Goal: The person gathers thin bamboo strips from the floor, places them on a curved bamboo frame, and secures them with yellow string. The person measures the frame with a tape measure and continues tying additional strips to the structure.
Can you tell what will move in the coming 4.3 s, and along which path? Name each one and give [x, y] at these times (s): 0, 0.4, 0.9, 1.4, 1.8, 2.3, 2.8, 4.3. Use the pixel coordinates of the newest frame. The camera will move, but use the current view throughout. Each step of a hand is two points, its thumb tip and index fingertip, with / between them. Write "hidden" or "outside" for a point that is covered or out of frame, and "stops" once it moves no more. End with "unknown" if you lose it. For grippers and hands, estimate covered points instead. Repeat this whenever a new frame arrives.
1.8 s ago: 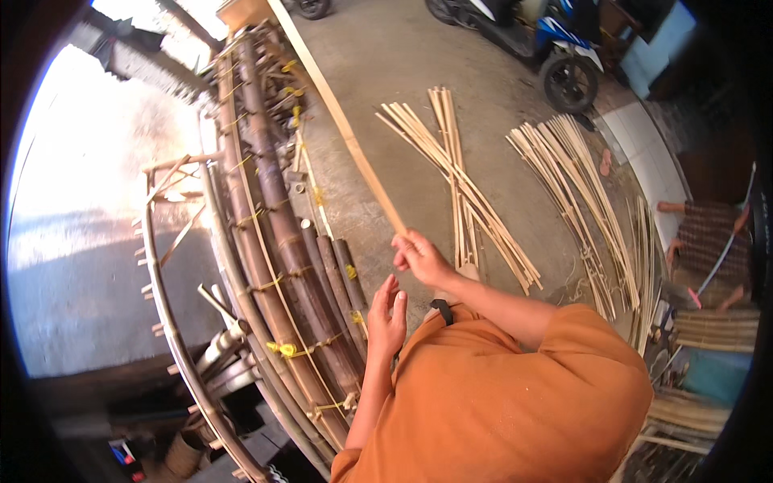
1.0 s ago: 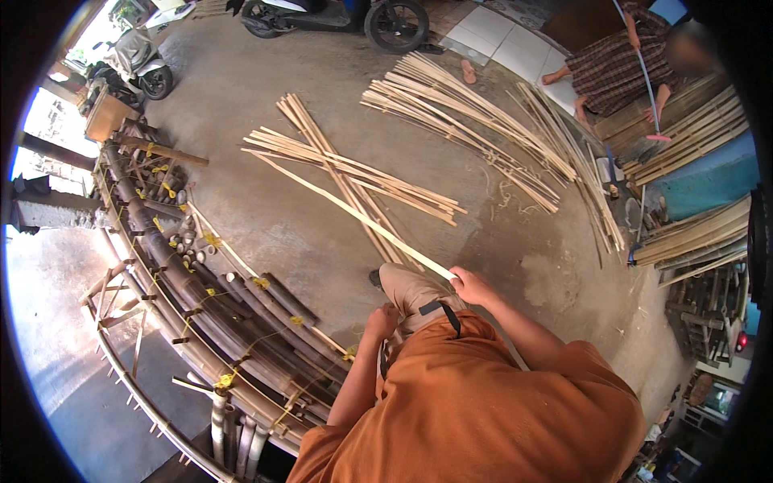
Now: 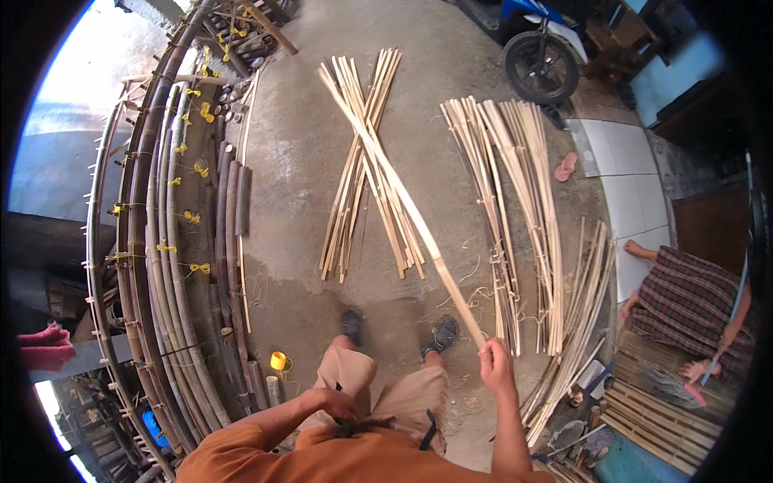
long thin bamboo strip: [417, 217] [457, 197] [445, 205] [442, 206] [443, 207] [437, 211] [437, 204] [436, 220]
long thin bamboo strip: hidden [387, 194] [394, 208] [408, 216] [434, 229] [440, 238] [431, 253] [431, 253]
left hand: [352, 417]/[352, 417] [401, 303]/[401, 301] [397, 237]/[390, 234] [410, 232]/[408, 229] [436, 253]/[434, 252] [437, 261]/[436, 259] [429, 243]/[426, 242] [345, 237]/[342, 234]
right hand: [482, 347]/[485, 347] [470, 275]/[468, 276] [449, 263]/[448, 263] [447, 266]/[447, 262] [449, 274]/[452, 265] [444, 273]/[446, 264] stops

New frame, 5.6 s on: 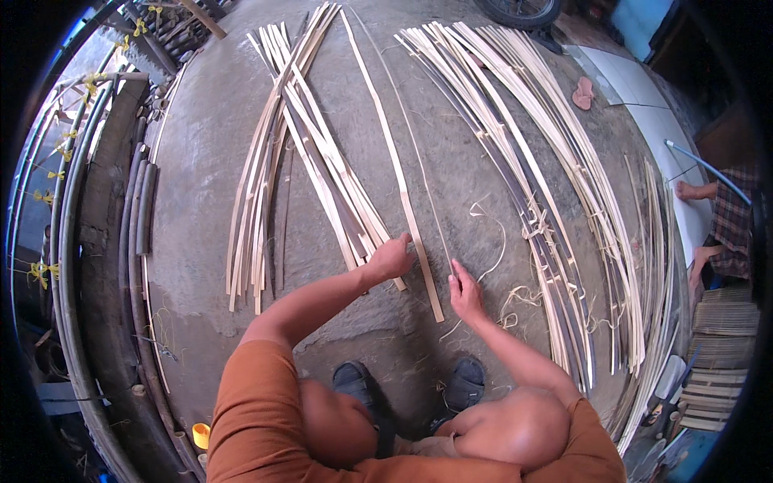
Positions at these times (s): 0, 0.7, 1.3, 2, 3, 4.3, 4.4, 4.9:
long thin bamboo strip: [422, 167] [407, 167] [415, 173] [416, 171] [408, 170] [388, 185] [390, 186] [395, 199]
long thin bamboo strip: [397, 167] [411, 162] [413, 166] [409, 165] [400, 166] [349, 208] [362, 210] [386, 223]
left hand: [412, 254]/[406, 239] [427, 275]/[417, 243] [429, 272]/[423, 241] [429, 272]/[424, 241] [424, 278]/[423, 247] [394, 255]/[395, 262] stops
right hand: [451, 278]/[454, 261] [439, 291]/[444, 270] [451, 292]/[451, 280] [452, 292]/[452, 279] [442, 295]/[444, 273] [412, 322]/[418, 293] stops

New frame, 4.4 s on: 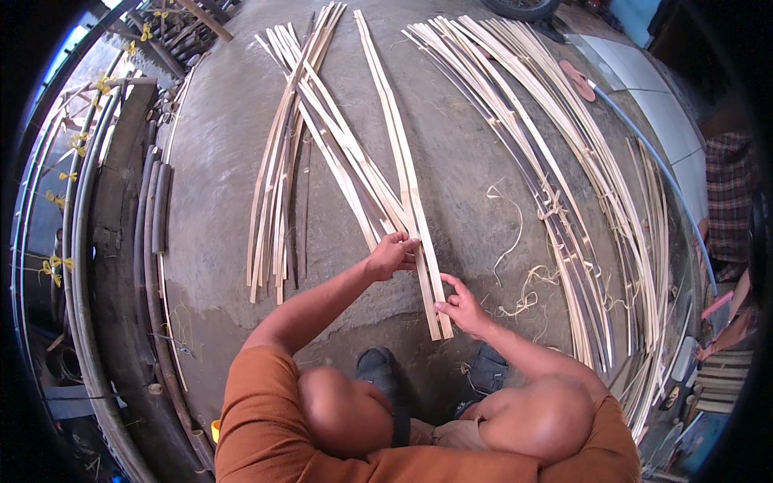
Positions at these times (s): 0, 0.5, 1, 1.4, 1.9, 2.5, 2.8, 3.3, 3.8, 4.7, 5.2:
long thin bamboo strip: [411, 171] [416, 184] [413, 182] [410, 181] [415, 162] [404, 135] [421, 106] hidden hidden hidden hidden
long thin bamboo strip: [402, 173] [406, 184] [404, 183] [399, 181] [333, 143] [319, 147] [326, 138] hidden hidden hidden hidden
left hand: [417, 239]/[418, 244] [418, 239]/[420, 243] [422, 238]/[421, 238] [415, 228]/[416, 229] [344, 192]/[353, 196] [340, 174]/[348, 182] [361, 174]/[352, 179] outside unknown
right hand: [437, 306]/[440, 278] [438, 305]/[440, 279] [435, 302]/[436, 278] [430, 292]/[427, 292] [446, 285]/[447, 288] [444, 271]/[444, 274] [475, 251]/[472, 255] [149, 42]/[186, 123] unknown

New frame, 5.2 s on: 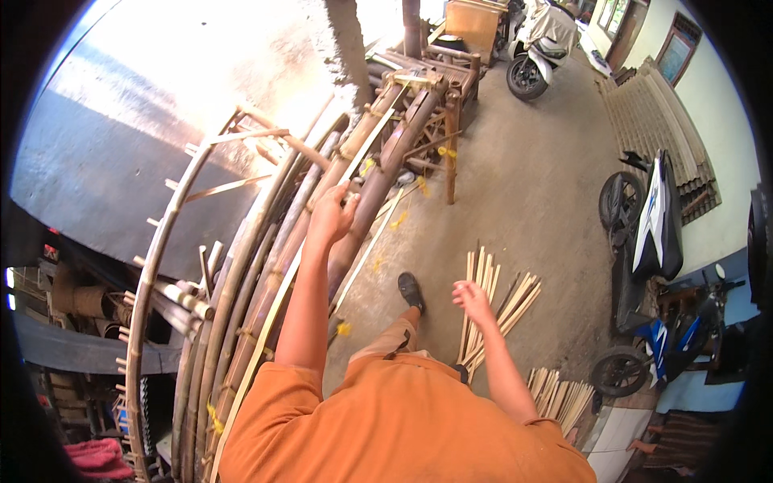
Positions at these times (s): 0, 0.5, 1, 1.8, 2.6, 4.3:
long thin bamboo strip: [294, 268] [332, 191] [355, 150] [351, 154] [387, 110] [387, 110]
yellow string bundle: hidden hidden [410, 171] [330, 139] [303, 131] hidden
left hand: [356, 199]/[346, 185] [374, 142]/[372, 146] [380, 141]/[377, 141] [388, 137]/[388, 134] [347, 127]/[345, 133] [368, 97]/[362, 100]
right hand: [461, 287]/[456, 286] [462, 202]/[458, 206] [420, 147]/[416, 155] [364, 111]/[379, 127] [434, 148]/[446, 154] [445, 138]/[449, 137]

